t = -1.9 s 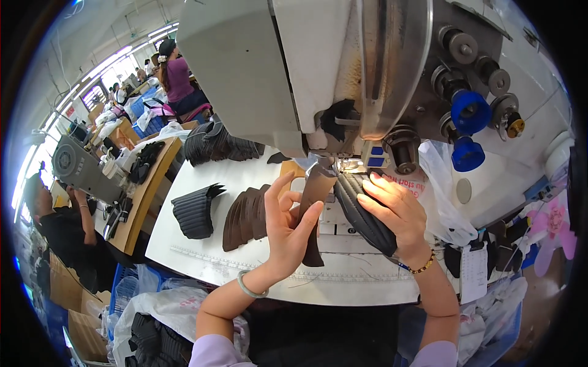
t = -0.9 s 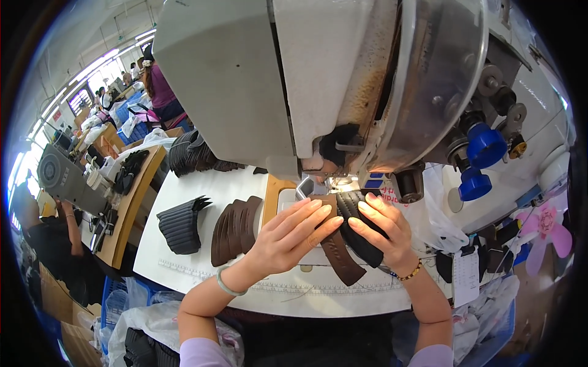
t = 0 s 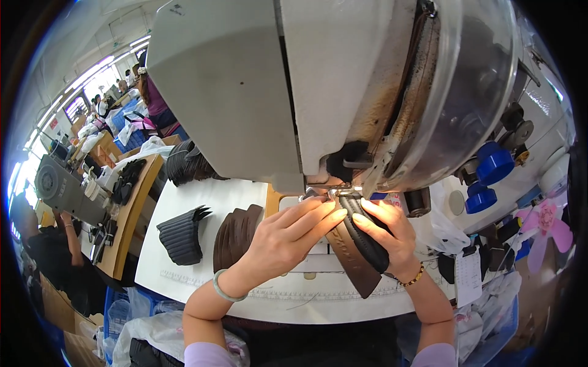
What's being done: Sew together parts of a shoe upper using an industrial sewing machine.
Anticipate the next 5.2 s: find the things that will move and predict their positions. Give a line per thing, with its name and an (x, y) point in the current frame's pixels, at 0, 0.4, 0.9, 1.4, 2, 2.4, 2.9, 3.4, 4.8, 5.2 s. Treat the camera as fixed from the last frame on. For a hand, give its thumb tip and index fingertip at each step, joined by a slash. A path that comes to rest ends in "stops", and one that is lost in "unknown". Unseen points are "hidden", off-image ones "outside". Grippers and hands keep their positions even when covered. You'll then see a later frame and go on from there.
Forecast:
brown leather strip: (345, 250) (351, 245) (356, 251) (355, 252) (349, 249) (332, 244) (341, 253) (312, 226) (340, 244) (330, 243)
black ribbed shoe upper panel: (366, 233) (369, 230) (364, 221) (359, 221) (357, 218) (355, 230) (356, 228) (353, 229) (376, 210) (383, 207)
left hand: (317, 229)/(339, 213) (314, 226)/(338, 209) (316, 227)/(338, 208) (320, 234)/(338, 221) (315, 236)/(333, 216) (313, 237)/(330, 218) (310, 250)/(332, 227) (312, 230)/(316, 209) (336, 245)/(352, 232) (324, 245)/(342, 233)
right hand: (357, 236)/(358, 217) (358, 234)/(359, 218) (360, 235)/(355, 234) (360, 240)/(356, 233) (356, 240)/(352, 229) (349, 239)/(351, 229) (354, 239)/(351, 230) (352, 239)/(351, 228) (397, 211)/(396, 185) (395, 224)/(422, 174)

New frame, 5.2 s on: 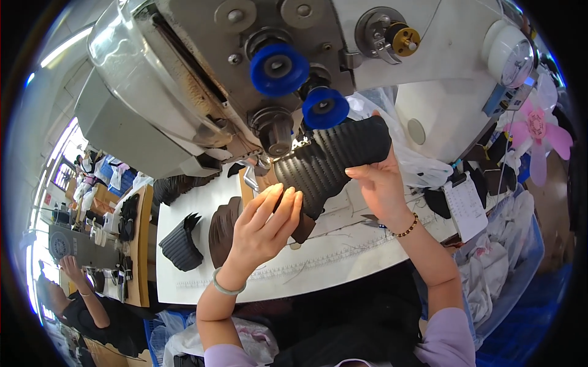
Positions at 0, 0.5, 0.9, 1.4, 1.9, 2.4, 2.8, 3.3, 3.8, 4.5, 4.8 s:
black ribbed shoe upper panel: (331, 161) (324, 164) (324, 167) (333, 163) (331, 166) (332, 167) (331, 165) (331, 166) (332, 169) (330, 170) (326, 173)
left hand: (286, 213)/(297, 196) (281, 213)/(298, 197) (289, 207)/(298, 197) (280, 216)/(297, 199) (274, 215)/(294, 194) (283, 210)/(297, 196) (294, 214)/(298, 212) (292, 215)/(296, 212) (290, 215)/(301, 214) (260, 166)/(270, 160) (259, 164)/(266, 160)
right hand: (350, 173)/(366, 115) (351, 170)/(358, 137) (355, 174)/(361, 140) (393, 145)/(375, 130) (384, 133)/(385, 138) (384, 139)/(386, 137) (384, 135)/(385, 135) (382, 136)/(383, 136) (383, 139)/(384, 137) (347, 156)/(354, 142) (346, 155)/(354, 139)

